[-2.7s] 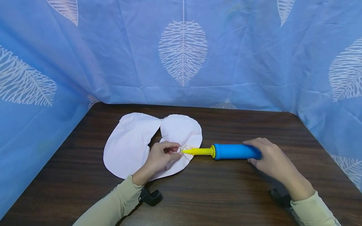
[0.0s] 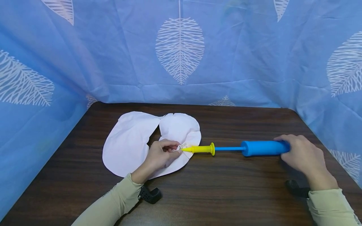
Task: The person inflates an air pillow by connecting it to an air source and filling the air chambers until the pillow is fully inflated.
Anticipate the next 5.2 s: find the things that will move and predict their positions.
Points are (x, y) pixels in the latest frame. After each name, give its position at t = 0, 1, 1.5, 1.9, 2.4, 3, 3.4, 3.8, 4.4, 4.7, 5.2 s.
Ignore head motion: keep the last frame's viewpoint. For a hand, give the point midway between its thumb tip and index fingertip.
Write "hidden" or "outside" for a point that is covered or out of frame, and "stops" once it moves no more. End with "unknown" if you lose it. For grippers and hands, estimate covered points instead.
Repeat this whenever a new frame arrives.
blue and yellow hand pump: (247, 149) (220, 150) (224, 149) (247, 149) (235, 149) (221, 150) (236, 148) (252, 148) (229, 149) (221, 150) (224, 149)
right hand: (284, 146) (251, 149) (253, 149) (279, 148) (264, 147) (246, 149) (263, 147) (283, 146) (256, 147) (248, 149) (253, 148)

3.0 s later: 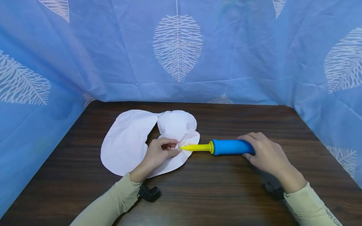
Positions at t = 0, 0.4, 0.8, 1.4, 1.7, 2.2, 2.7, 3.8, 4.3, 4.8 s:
blue and yellow hand pump: (219, 148) (234, 146) (250, 145) (227, 146) (219, 147) (223, 147) (245, 145) (218, 147) (233, 146) (247, 144)
right hand: (244, 147) (261, 145) (280, 144) (254, 145) (246, 146) (251, 146) (274, 143) (244, 147) (262, 145) (277, 144)

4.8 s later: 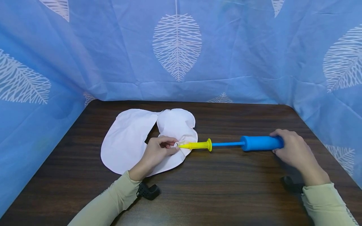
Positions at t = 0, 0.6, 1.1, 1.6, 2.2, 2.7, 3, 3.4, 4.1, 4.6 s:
blue and yellow hand pump: (247, 143) (218, 145) (221, 145) (242, 144) (238, 144) (217, 146) (220, 146) (242, 144) (242, 144) (218, 147)
right hand: (276, 143) (248, 146) (251, 147) (272, 144) (267, 144) (244, 145) (249, 145) (272, 142) (271, 142) (245, 146)

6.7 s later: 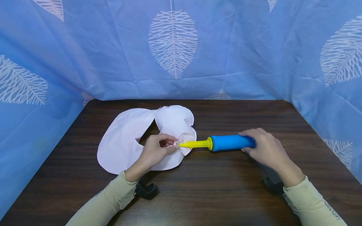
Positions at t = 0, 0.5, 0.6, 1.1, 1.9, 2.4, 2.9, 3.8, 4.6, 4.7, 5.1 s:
blue and yellow hand pump: (217, 143) (241, 140) (245, 140) (243, 140) (218, 143) (238, 140) (247, 139) (219, 144) (250, 140) (249, 140) (228, 142)
right hand: (246, 141) (271, 138) (275, 137) (273, 137) (246, 141) (269, 137) (278, 137) (247, 141) (281, 137) (280, 137) (256, 139)

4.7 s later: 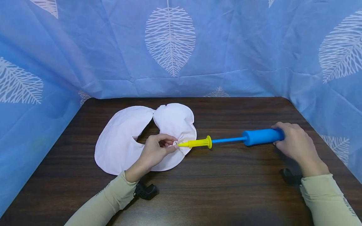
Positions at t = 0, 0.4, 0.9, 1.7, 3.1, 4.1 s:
blue and yellow hand pump: (248, 138) (226, 140) (218, 142) (248, 137) (225, 141) (230, 140)
right hand: (278, 134) (255, 137) (245, 139) (280, 134) (255, 138) (259, 136)

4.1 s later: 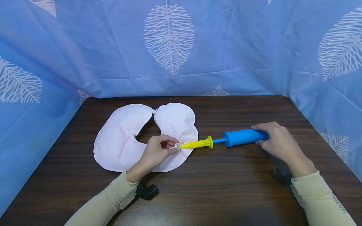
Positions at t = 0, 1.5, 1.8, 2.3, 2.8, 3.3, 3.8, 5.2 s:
blue and yellow hand pump: (229, 139) (242, 137) (224, 140) (218, 141) (237, 138) (246, 136) (219, 141) (242, 138)
right hand: (259, 135) (271, 133) (254, 135) (246, 137) (268, 133) (278, 132) (249, 137) (272, 133)

